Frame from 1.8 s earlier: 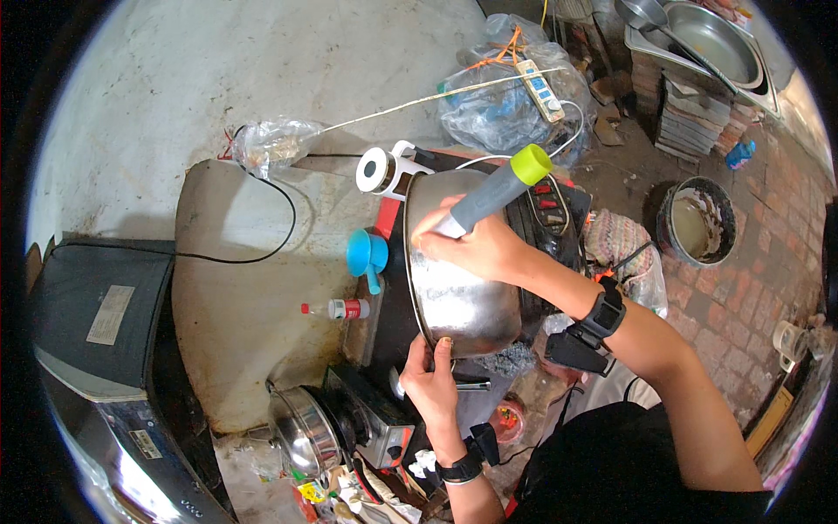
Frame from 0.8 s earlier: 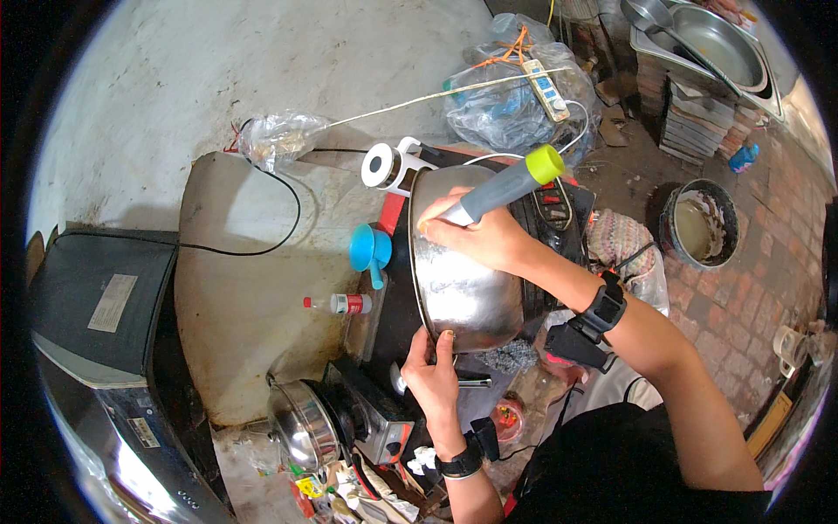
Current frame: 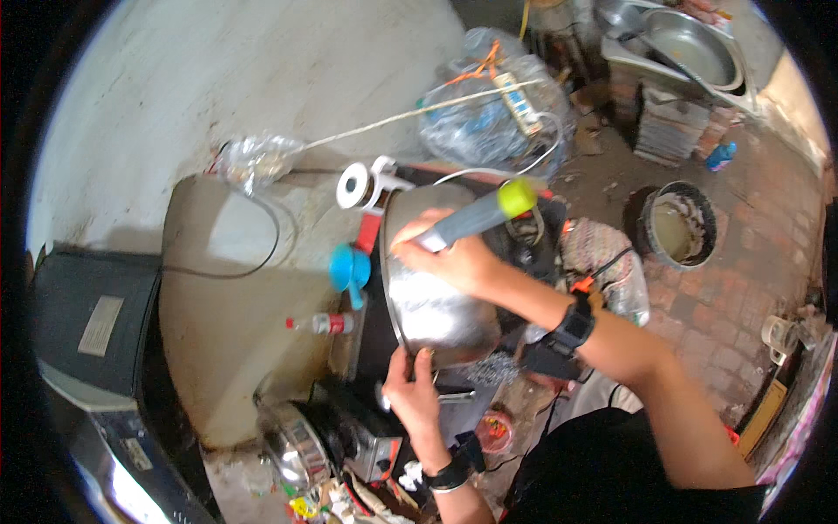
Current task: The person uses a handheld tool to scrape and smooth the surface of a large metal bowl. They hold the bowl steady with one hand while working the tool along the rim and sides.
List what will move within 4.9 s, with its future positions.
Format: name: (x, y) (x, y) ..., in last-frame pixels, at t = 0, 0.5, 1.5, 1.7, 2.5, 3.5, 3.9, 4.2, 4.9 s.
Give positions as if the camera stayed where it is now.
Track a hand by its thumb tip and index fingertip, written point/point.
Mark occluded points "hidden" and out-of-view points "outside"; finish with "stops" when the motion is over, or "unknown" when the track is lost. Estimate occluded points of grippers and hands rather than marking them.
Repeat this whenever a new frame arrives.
gray knife-like tool with green end: (471, 220) (449, 224) (448, 228) stops

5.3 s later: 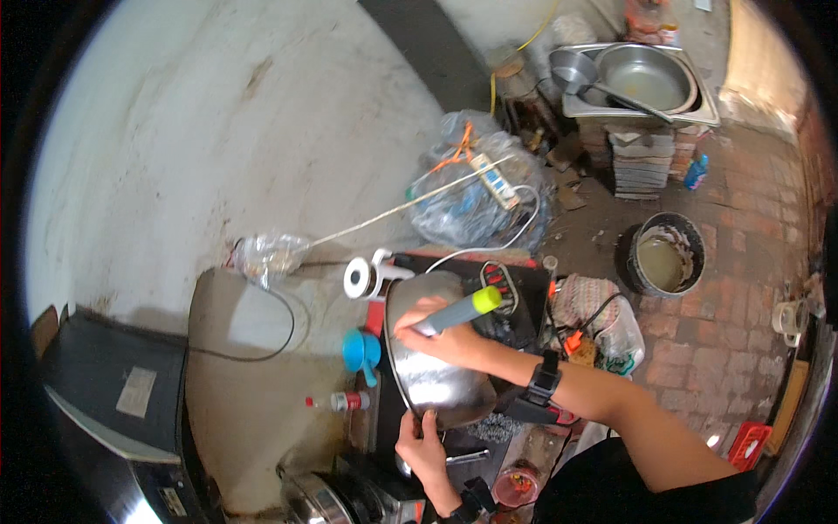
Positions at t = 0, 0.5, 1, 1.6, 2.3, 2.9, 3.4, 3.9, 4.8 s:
gray knife-like tool with green end: (450, 317) (457, 310) (462, 315) (463, 326) (462, 319) (469, 313) (470, 314) (464, 310) (459, 296)
right hand: (402, 333)/(403, 331) (407, 345)/(407, 343) (405, 346)/(407, 341) (408, 355)/(405, 352) (404, 345)/(401, 344) (405, 341)/(404, 340) (410, 335)/(409, 337) (405, 334)/(409, 335) (401, 326)/(400, 325)

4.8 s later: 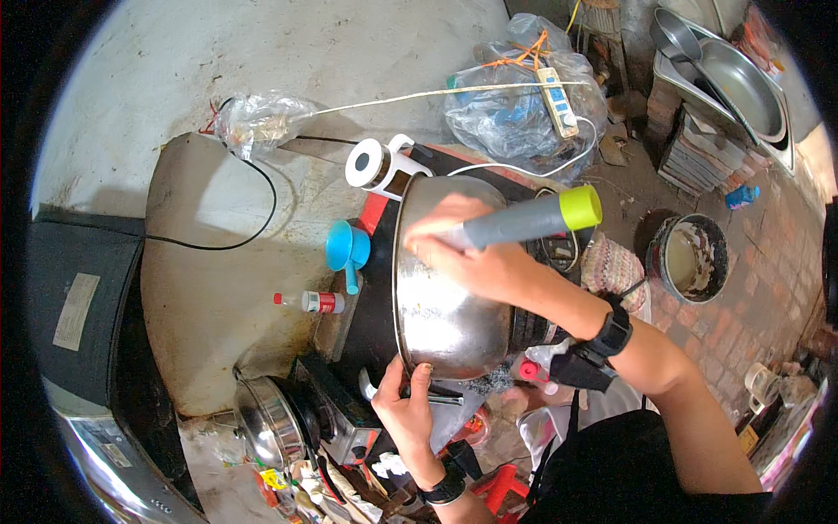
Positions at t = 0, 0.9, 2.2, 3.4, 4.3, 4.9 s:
gray knife-like tool with green end: (508, 225) (514, 270) (517, 221) (512, 197) (508, 208) (509, 199)
large steel electric pot with black base: (477, 278) (478, 288) stops
left hand: (422, 366)/(408, 352) (426, 376)/(414, 363) (411, 379)/(416, 387) stops
right hand: (418, 245)/(415, 242) (421, 268)/(425, 265) (421, 256)/(421, 251) (415, 234)/(423, 237) (414, 235)/(417, 232) (421, 224)/(419, 223)

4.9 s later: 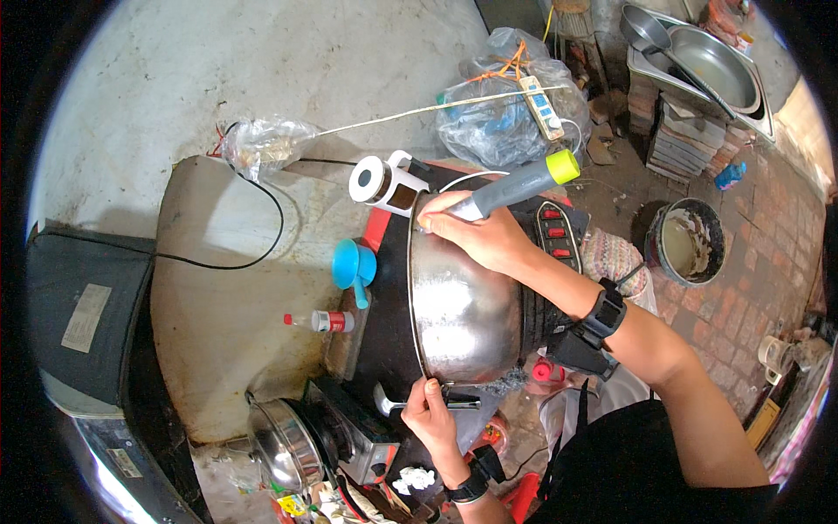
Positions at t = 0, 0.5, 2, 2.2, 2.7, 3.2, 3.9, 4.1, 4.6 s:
gray knife-like tool with green end: (505, 191) (514, 280) (558, 382) (566, 314) (556, 374) (558, 350) (566, 374) (552, 330) (578, 277)
left hand: (427, 378)/(435, 389) (427, 374)/(433, 384) (436, 364)/(437, 362) (434, 360)/(435, 359) (434, 359)/(435, 357) (432, 354)/(434, 352) stops
right hand: (428, 221)/(425, 222) (429, 301)/(425, 298) (480, 367)/(467, 358) (480, 299)/(473, 292) (484, 352)/(474, 349) (483, 334)/(474, 326) (486, 352)/(471, 348) (485, 303)/(475, 298) (506, 254)/(500, 240)

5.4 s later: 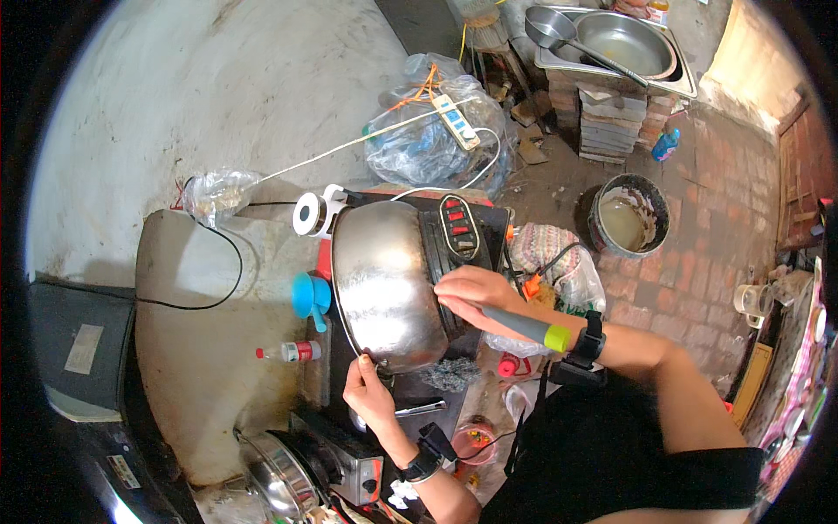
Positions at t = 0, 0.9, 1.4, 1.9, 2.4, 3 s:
gray knife-like tool with green end: (511, 321) (511, 346) (510, 342) (511, 352) (550, 445) (514, 424)
left hand: (363, 356)/(369, 359) (359, 348)/(364, 353) (355, 341)/(360, 347) (353, 340)/(358, 343) (350, 341)/(356, 348) (352, 337)/(357, 341)
right hand: (450, 311)/(444, 299) (456, 335)/(446, 326) (461, 338)/(445, 328) (452, 337)/(449, 328) (515, 397)/(520, 384) (527, 431)/(477, 429)

